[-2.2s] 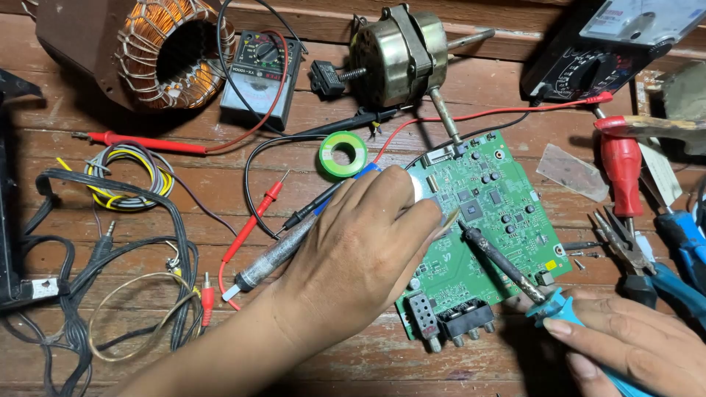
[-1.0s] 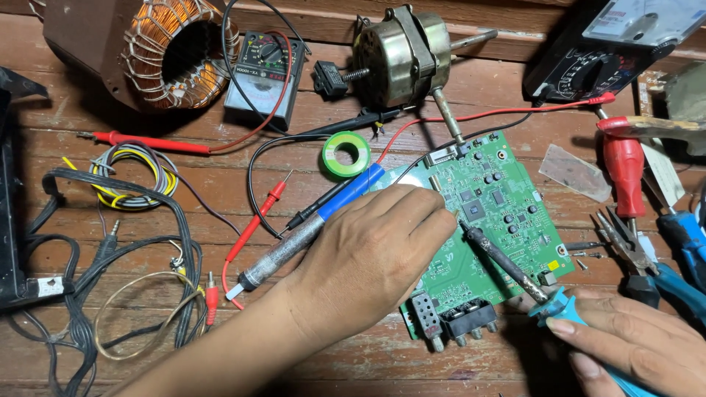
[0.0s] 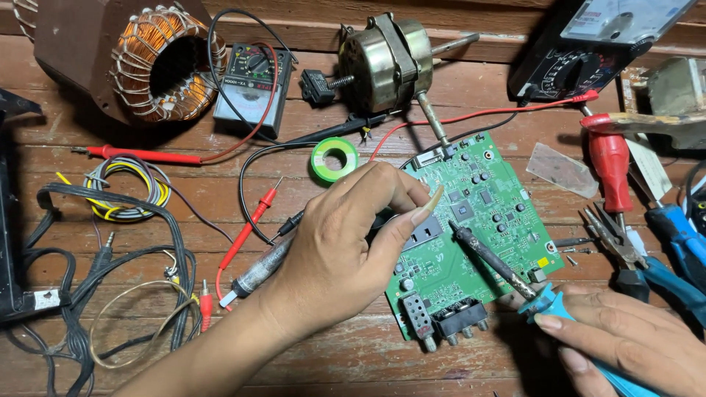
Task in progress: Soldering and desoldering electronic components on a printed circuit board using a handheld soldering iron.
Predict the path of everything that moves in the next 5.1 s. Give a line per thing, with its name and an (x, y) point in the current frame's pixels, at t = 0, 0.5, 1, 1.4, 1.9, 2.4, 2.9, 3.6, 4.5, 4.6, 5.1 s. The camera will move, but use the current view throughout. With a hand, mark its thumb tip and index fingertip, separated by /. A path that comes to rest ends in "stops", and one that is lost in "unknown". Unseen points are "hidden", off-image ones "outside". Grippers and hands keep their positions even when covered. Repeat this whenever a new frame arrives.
left hand: (417, 210)/(408, 219) (413, 199)/(392, 203) (400, 211)/(425, 211) (412, 204)/(423, 219) (429, 204)/(423, 224) (421, 207)/(423, 223) (424, 205)/(421, 224) (433, 205)/(423, 223) (421, 205)/(421, 220) (405, 212)/(421, 219) (407, 205)/(419, 215)

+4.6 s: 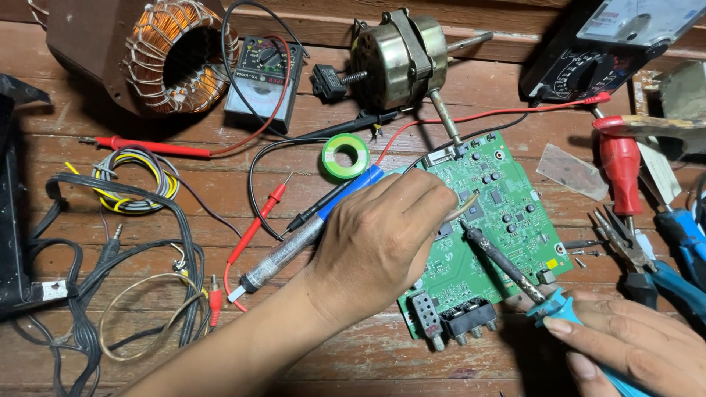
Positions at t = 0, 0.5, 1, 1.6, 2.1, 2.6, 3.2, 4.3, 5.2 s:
left hand: (417, 210)/(434, 218) (420, 203)/(433, 214) (430, 204)/(435, 208) (433, 202)/(427, 204) (414, 202)/(434, 204) (413, 207)/(440, 206) (440, 209)/(439, 214) (443, 200)/(442, 205) (448, 205)/(445, 205)
right hand: (578, 357)/(550, 315) (580, 356)/(551, 316) (579, 353)/(554, 312) (580, 356)/(553, 312) (579, 356)/(551, 312) (576, 356)/(550, 314) (577, 355)/(548, 313) (571, 366)/(543, 331) (562, 369)/(544, 326)

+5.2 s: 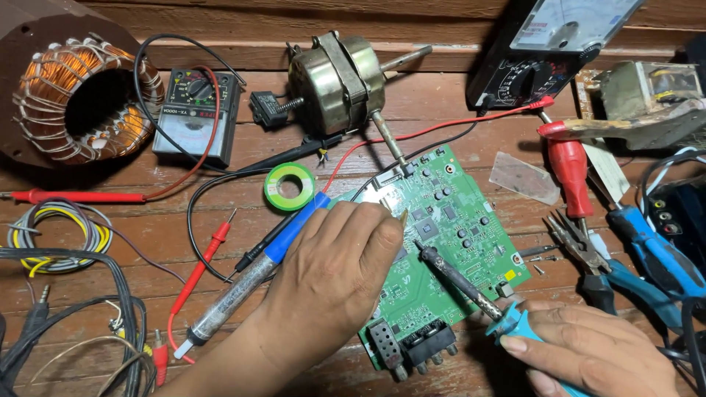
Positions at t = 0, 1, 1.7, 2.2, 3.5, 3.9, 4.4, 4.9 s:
left hand: (394, 235)/(393, 234) (383, 234)/(396, 233) (383, 241)/(391, 246) (378, 237)/(388, 248) (384, 239)/(387, 243) (384, 240)/(387, 243) (386, 240)/(386, 247) (375, 246)/(389, 245)
right hand: (533, 379)/(511, 338) (539, 374)/(509, 341) (547, 377)/(514, 345) (546, 367)/(509, 333) (547, 360)/(514, 325) (544, 364)/(513, 326) (547, 361)/(512, 324) (547, 365)/(508, 330)

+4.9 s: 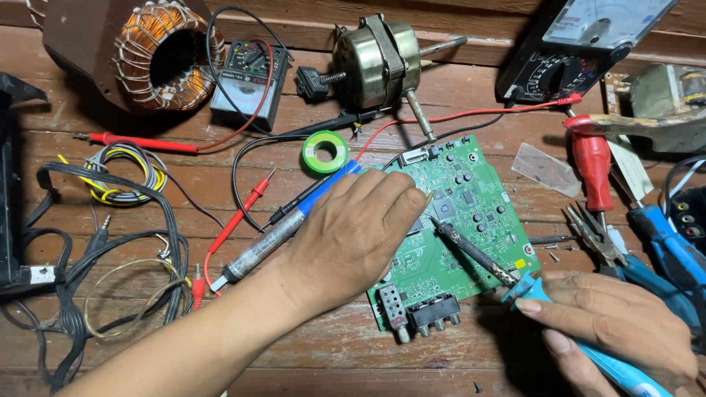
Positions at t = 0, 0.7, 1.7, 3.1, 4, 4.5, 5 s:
soldering iron with light blue handle: (526, 290) (529, 290) (532, 293) (659, 242) (605, 214) (593, 218) (572, 209)
left hand: (399, 205)/(412, 207) (401, 206)/(408, 213) (403, 204)/(410, 209) (403, 204)/(397, 208) (411, 192)/(404, 191) (422, 184)/(415, 186) (407, 183)/(403, 179)
right hand: (554, 336)/(518, 301) (559, 332)/(525, 301) (563, 333)/(525, 297) outside/(676, 246) (639, 220)/(631, 201) (623, 220)/(618, 202) (596, 217)/(598, 200)

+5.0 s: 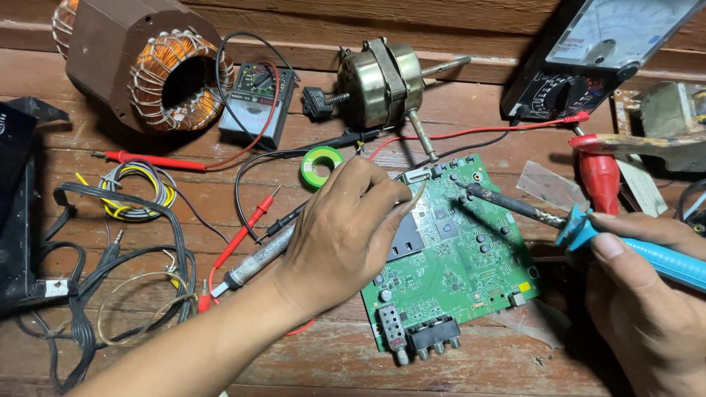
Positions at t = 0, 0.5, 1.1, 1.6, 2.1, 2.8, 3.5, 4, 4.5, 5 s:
soldering iron with light blue handle: (577, 229) (565, 239) (549, 244) (548, 243) (548, 243) (548, 244) (552, 242) (547, 244) stops
right hand: (602, 239)/(604, 221) (594, 239)/(591, 224) (575, 244)/(571, 229) (576, 242)/(571, 225) (574, 241)/(567, 225) (573, 244)/(569, 227) (579, 242)/(571, 225) (574, 244)/(568, 227) (572, 244)/(567, 227) (569, 247)/(564, 230)

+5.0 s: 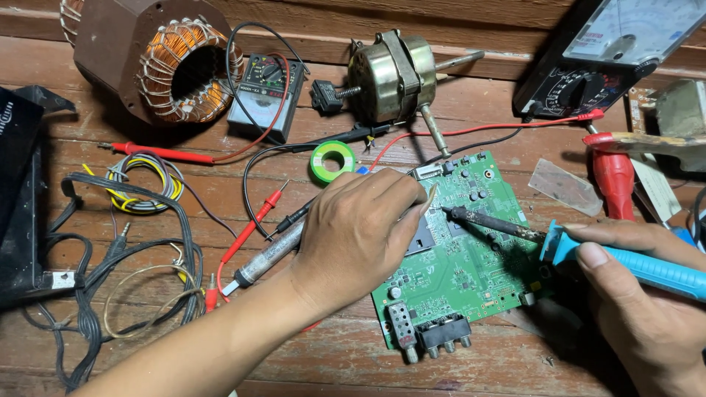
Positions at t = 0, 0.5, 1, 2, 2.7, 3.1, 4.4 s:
soldering iron with light blue handle: (558, 244) (560, 243) (559, 243) (559, 244) (559, 244) (560, 244) (615, 214)
right hand: (582, 246)/(577, 229) (585, 242)/(579, 225) (584, 247)/(576, 229) (588, 246)/(578, 231) (588, 245)/(579, 230) (587, 245)/(577, 230) (669, 207)/(640, 207)

